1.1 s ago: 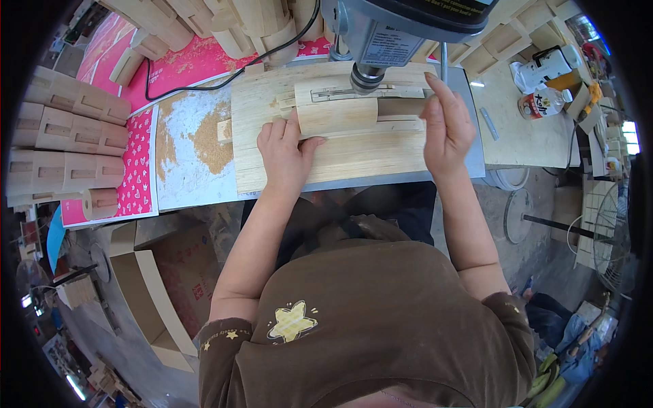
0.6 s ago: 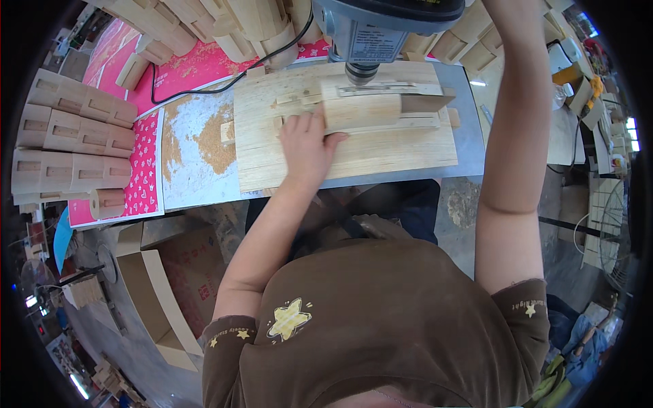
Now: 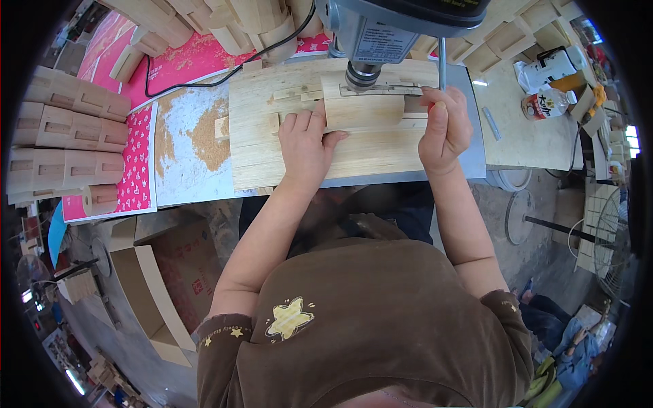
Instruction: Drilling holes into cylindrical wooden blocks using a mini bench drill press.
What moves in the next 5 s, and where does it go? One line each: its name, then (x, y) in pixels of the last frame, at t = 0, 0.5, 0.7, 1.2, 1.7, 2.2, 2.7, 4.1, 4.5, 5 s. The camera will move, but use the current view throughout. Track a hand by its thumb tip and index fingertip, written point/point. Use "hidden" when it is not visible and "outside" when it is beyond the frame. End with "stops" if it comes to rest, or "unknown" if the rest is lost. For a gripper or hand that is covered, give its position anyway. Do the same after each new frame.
cylindrical wooden block: (363, 105) (359, 103) (361, 103) (245, 128) (287, 152) (354, 122) (334, 104) (347, 105) (360, 105) (361, 104)
wooden sliding jig with guide strip: (412, 100) (416, 102) (417, 103) (383, 113) (379, 141) (403, 120) (385, 102) (403, 102) (416, 103) (414, 102)
drill press feed handle: (443, 65) hidden hidden hidden hidden hidden hidden (484, 4) (482, 39) (445, 69)
left hand: (342, 136)/(322, 102) (343, 132)/(325, 100) (340, 132)/(325, 106) (237, 144)/(231, 141) (260, 143)/(255, 163) (335, 143)/(309, 128) (317, 139)/(298, 108) (329, 137)/(313, 107) (337, 135)/(324, 105) (339, 135)/(326, 106)

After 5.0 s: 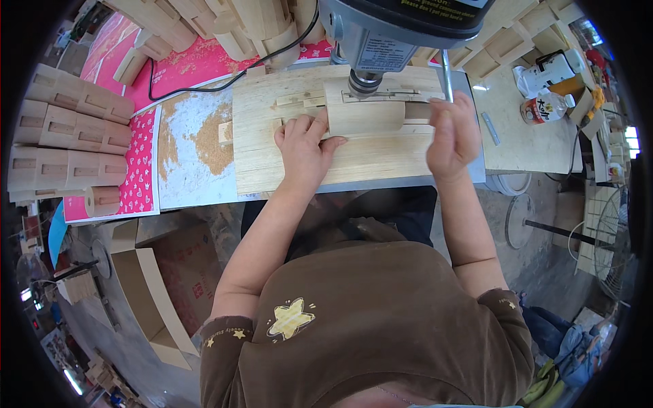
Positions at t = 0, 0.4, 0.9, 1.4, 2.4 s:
cylindrical wooden block: (364, 109) (365, 107) (304, 123) (297, 155) (339, 108)
wooden sliding jig with guide strip: (416, 108) (420, 109) (385, 119) (372, 143) (389, 109)
left hand: (342, 140)/(330, 111) (346, 138)/(330, 111) (285, 148)/(274, 130) (270, 141)/(270, 158) (320, 144)/(301, 110)
right hand: (444, 109)/(438, 100) outside (405, 121)/(411, 96) (394, 137)/(397, 115) (402, 103)/(408, 67)

